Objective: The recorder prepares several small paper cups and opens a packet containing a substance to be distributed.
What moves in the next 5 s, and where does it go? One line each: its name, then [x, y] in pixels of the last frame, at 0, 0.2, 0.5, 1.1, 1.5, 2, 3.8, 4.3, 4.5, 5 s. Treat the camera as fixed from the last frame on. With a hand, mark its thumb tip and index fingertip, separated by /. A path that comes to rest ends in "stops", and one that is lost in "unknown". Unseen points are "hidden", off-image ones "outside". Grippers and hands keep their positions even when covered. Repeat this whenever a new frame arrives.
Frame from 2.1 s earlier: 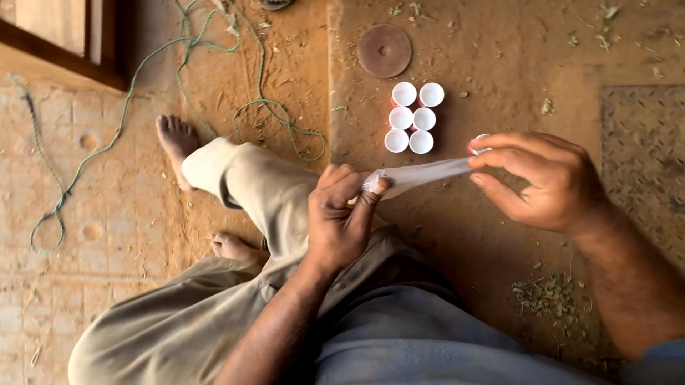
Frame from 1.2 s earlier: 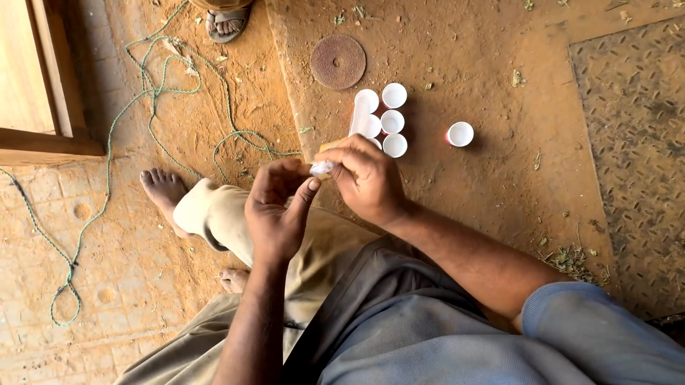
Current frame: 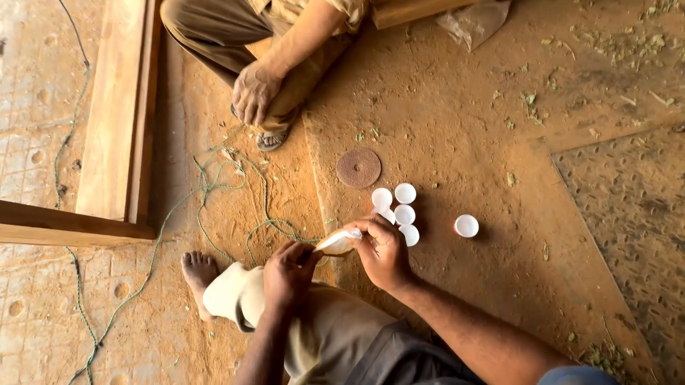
clear plastic pouch of tea: [340, 241] [340, 244] [340, 240] [339, 247] [347, 256] [340, 257] hidden hidden hidden [334, 200]
left hand: [319, 253]/[314, 250] [317, 251]/[311, 247] [316, 249]/[310, 246] [337, 259]/[333, 228] [341, 256]/[341, 245] [345, 257]/[340, 239] unknown
right hand: [349, 233]/[349, 229] [352, 236]/[351, 232] [354, 235]/[352, 231] [344, 247]/[341, 241] [340, 268]/[333, 264] [338, 272]/[332, 268] [232, 203]/[237, 204] [210, 207]/[218, 207] [271, 193]/[264, 197] [340, 185]/[340, 185]

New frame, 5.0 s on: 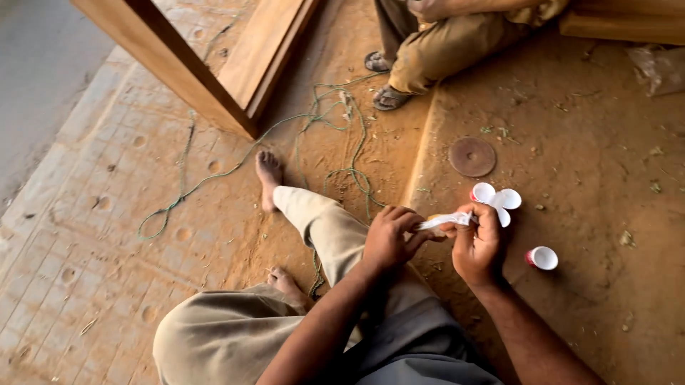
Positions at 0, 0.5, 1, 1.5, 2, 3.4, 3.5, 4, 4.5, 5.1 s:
clear plastic pouch of tea: [444, 222] [447, 204] [453, 199] [455, 200] [460, 201] [465, 201] [465, 201] [466, 203] [497, 215] [486, 221]
left hand: [430, 235]/[423, 222] [419, 209]/[414, 206] [421, 201]/[417, 199] [421, 195]/[417, 193] [426, 196]/[422, 194] [434, 191]/[431, 189] [434, 191]/[430, 189] [433, 191]/[430, 188] [466, 223]/[480, 212] [470, 215]/[486, 210]
right hand: [461, 213]/[461, 213] [478, 200]/[474, 196] [481, 192]/[479, 189] [480, 197]/[479, 195] [487, 201]/[484, 200] [491, 206]/[487, 204] [492, 206]/[487, 205] [494, 208]/[495, 206] [487, 215]/[493, 214] [522, 229]/[512, 214]

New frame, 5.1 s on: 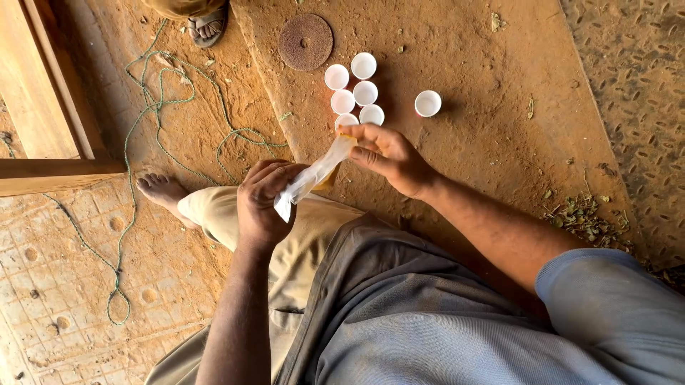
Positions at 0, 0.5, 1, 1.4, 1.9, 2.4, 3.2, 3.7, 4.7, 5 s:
clear plastic pouch of tea: [320, 171] [320, 170] [320, 170] [299, 186] [307, 170] [308, 156] [303, 150] [304, 174] [332, 137] [333, 140]
left hand: [300, 183]/[305, 167] [295, 184]/[302, 166] [297, 178]/[304, 161] [303, 173]/[302, 162] [296, 168]/[297, 157] [297, 172]/[285, 153] [290, 164]/[287, 163] [309, 167]/[309, 146] [316, 146]/[313, 139] [319, 148]/[320, 138]
right hand: [357, 147]/[345, 131] [361, 145]/[356, 138] [366, 149]/[364, 138] [297, 207]/[283, 170] [313, 154]/[304, 151] [311, 147]/[302, 139] [314, 136]/[308, 131] [315, 166]/[307, 157] [372, 105]/[373, 109] [380, 102]/[382, 95]

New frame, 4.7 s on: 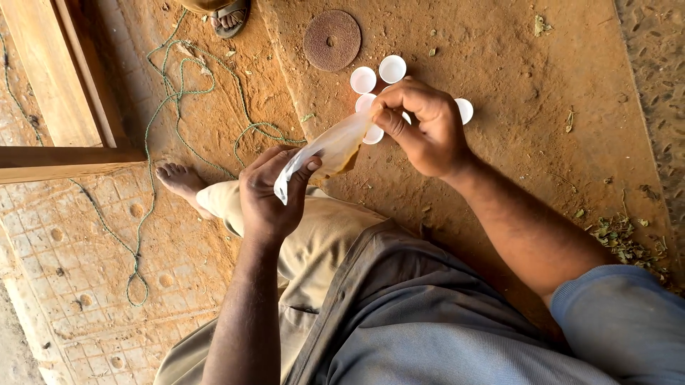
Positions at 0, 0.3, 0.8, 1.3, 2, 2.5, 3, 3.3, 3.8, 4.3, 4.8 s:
clear plastic pouch of tea: [333, 149] [334, 151] [315, 176] [318, 165] [318, 148] stops
left hand: [316, 160]/[313, 151] [319, 161]/[321, 149] [317, 164]/[319, 147] [293, 168]/[294, 159] [286, 155]/[283, 153] [288, 159]/[282, 158] [288, 160]/[284, 158] [289, 160]/[285, 158] [289, 162]/[284, 160] stops
right hand: [377, 114]/[378, 118] [386, 113]/[387, 106] [315, 166]/[309, 153] [324, 150]/[321, 148] [338, 139]/[337, 136] [342, 140]/[339, 136] stops

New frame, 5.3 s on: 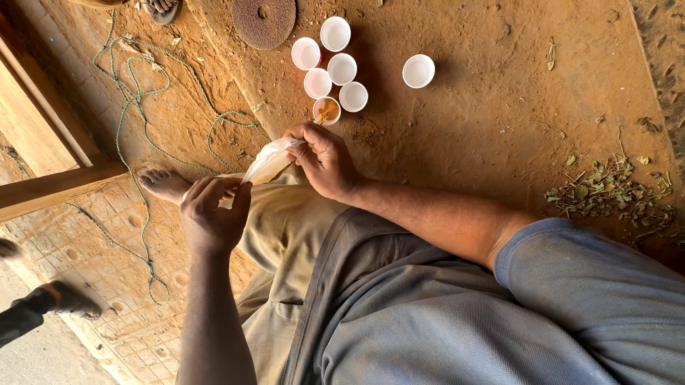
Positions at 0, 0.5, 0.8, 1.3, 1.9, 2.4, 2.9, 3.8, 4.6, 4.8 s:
clear plastic pouch of tea: [272, 160] [273, 162] [272, 161] [274, 159] [274, 158] [276, 157] [276, 156] [266, 158] [259, 150] [259, 150]
right hand: [292, 141]/[286, 141] [292, 142]/[287, 142] [293, 142]/[287, 140] [295, 140]/[288, 138] [295, 140]/[291, 141] [298, 141]/[293, 135] [300, 141]/[295, 134] [285, 138]/[281, 140] [278, 130]/[272, 125] [277, 130]/[271, 124]

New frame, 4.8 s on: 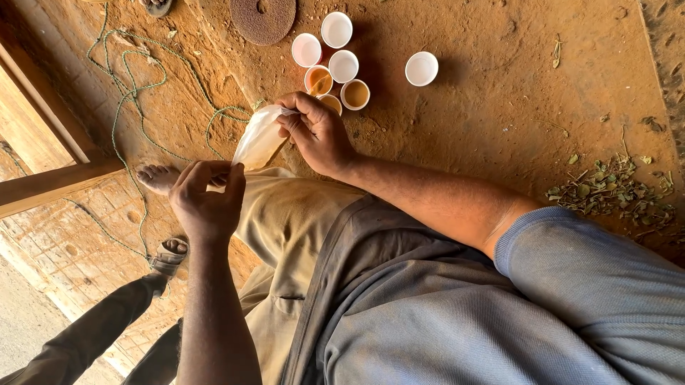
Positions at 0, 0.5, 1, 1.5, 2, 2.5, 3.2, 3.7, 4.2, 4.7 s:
clear plastic pouch of tea: [262, 137] [262, 136] [263, 134] [263, 135] [262, 135] [248, 136] [243, 132] stops
left hand: [236, 165]/[232, 170] [237, 164]/[232, 168] [236, 162]/[232, 166] [237, 163]/[230, 166] [235, 162]/[229, 165] [225, 165]/[220, 169] [219, 164]/[213, 170] [218, 165]/[213, 172] [218, 164]/[213, 172] [215, 162]/[210, 167]
right hand: [281, 116]/[275, 110] [282, 115]/[277, 110] [284, 114]/[278, 106] [286, 115]/[281, 107] [285, 115]/[280, 106] [264, 111]/[262, 109] [255, 106]/[249, 96] stops

